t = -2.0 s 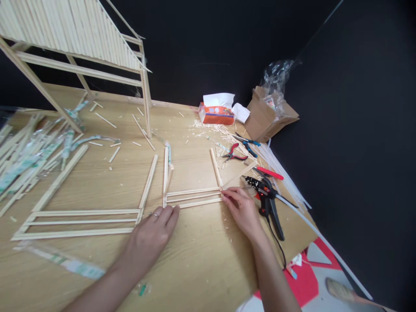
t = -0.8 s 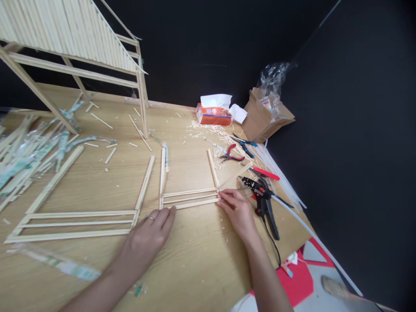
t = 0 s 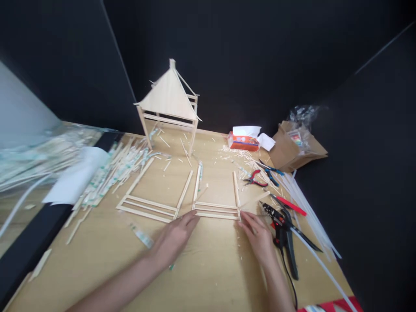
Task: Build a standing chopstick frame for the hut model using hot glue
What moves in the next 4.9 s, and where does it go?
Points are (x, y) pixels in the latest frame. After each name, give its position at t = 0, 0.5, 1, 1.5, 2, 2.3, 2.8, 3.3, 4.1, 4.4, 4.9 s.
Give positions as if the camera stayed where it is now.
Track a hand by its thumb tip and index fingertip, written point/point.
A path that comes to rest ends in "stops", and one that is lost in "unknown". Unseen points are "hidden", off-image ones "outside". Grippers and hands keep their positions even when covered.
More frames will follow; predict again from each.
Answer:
U-shaped chopstick frame with three rails: (151, 203) (151, 203) (151, 203) (151, 203) (151, 203) (149, 207) (133, 202) (123, 192) (155, 185) (160, 183) (161, 180)
chopstick frame with rails and two crossbars: (216, 207) (217, 208) (217, 208) (217, 208) (215, 206) (215, 206) (227, 204) (239, 216) (228, 217) (233, 216) (234, 211)
clear and green chopstick wrapper: (146, 240) (146, 267) (123, 287) outside stops
left hand: (184, 227)/(198, 219) (152, 236)/(137, 229) (131, 242)/(99, 234) (131, 216)/(103, 213) (133, 206)/(118, 214) (132, 208)/(118, 212) (115, 196)/(103, 192) (128, 160)/(128, 147) (170, 156)/(170, 149) (172, 156)/(172, 148) (173, 154)/(172, 148)
right hand: (242, 222)/(241, 213) (243, 234)/(240, 228) (243, 232)/(240, 226) (233, 232)/(229, 224) (218, 218)/(212, 214) (218, 216)/(213, 215) (241, 224)/(225, 213) (251, 218)/(241, 212) (235, 218)/(226, 216) (239, 217)/(228, 215) (238, 214)/(231, 211)

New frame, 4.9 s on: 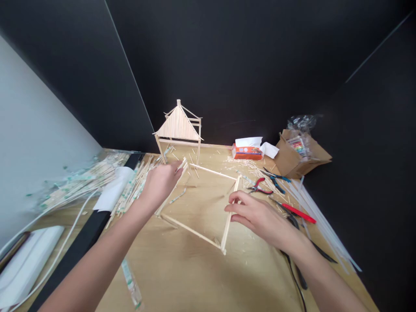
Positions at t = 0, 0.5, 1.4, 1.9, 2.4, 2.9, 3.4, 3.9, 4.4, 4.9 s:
left hand: (181, 169)/(181, 164) (183, 169)/(182, 165) (185, 169)/(184, 165) (169, 176)/(175, 174) (147, 206)/(173, 184) (151, 209)/(173, 185) (150, 209)/(173, 185) (150, 215)/(174, 187) (155, 215)/(176, 188) (155, 218)/(177, 189)
right hand: (232, 217)/(226, 214) (231, 215)/(227, 214) (233, 215)/(228, 213) (237, 216)/(226, 209) (246, 221)/(227, 207) (186, 230)/(178, 215) (187, 230)/(176, 218) (187, 233)/(176, 222) (190, 235)/(176, 223) (188, 236)/(175, 223)

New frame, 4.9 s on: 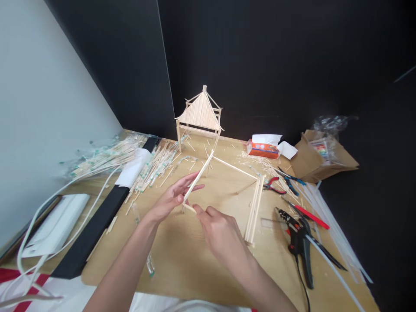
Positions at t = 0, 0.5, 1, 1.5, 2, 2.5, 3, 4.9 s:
U-shaped chopstick frame with three rails: (198, 178) (198, 178) (201, 178) (199, 179) (199, 178) (197, 177) (197, 178) (189, 180)
left hand: (182, 197)/(198, 174) (179, 196)/(197, 175) (180, 195)/(197, 176) (175, 194)/(198, 179) (178, 192)/(194, 183) (170, 206)/(183, 194) (148, 191)/(166, 187) (211, 164)/(210, 162)

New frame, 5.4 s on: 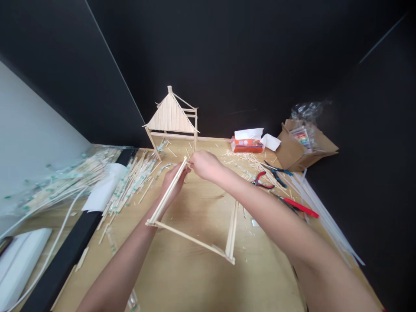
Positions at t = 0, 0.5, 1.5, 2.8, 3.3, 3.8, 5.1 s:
chopstick frame with rails and two crossbars: (231, 227) (231, 225) (231, 218) (232, 219) (233, 217) (232, 220) (238, 189)
left hand: (189, 170)/(188, 171) (186, 176)/(185, 168) (158, 229)/(158, 220) (158, 229)/(158, 223) (159, 229)/(158, 223) (159, 228)/(157, 223) (170, 227)/(168, 223)

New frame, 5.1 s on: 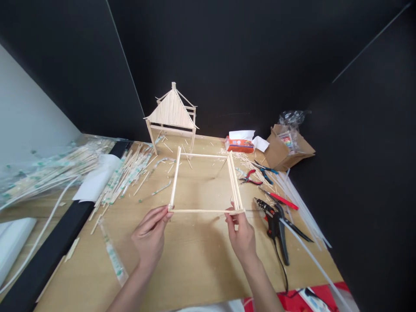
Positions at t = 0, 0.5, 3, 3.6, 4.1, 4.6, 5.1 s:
U-shaped chopstick frame with three rails: (176, 179) (176, 179) (176, 185) (181, 176) (185, 170) (184, 170) (178, 178)
chopstick frame with rails and two crossbars: (232, 182) (231, 184) (233, 186) (236, 180) (238, 173) (235, 176) (234, 179)
left hand: (170, 214)/(169, 210) (170, 214)/(168, 211) (179, 174)/(177, 171) stops
right hand: (228, 216)/(228, 210) (225, 217)/(225, 207) (212, 176)/(213, 173) (212, 177)/(214, 173) (214, 177)/(216, 173) (225, 193)/(225, 188) (223, 223)/(221, 214)

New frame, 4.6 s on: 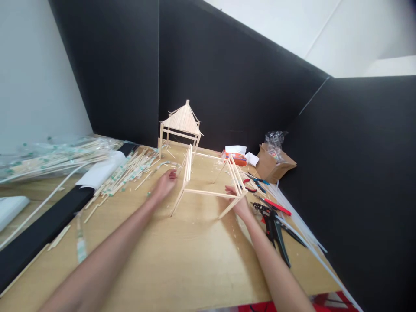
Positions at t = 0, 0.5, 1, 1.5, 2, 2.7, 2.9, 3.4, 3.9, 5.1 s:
U-shaped chopstick frame with three rails: (187, 170) (185, 170) (186, 164) (185, 159) stops
chopstick frame with rails and two crossbars: (234, 177) (233, 176) (232, 172) (228, 165) stops
right hand: (225, 193)/(224, 189) (223, 220)/(221, 212) (221, 211)/(219, 213) (216, 199)/(216, 200) (216, 201)/(216, 200) (218, 201)/(217, 203) (218, 202)/(217, 203) (217, 202)/(216, 203) (216, 202)/(216, 204) (263, 221)/(266, 223)

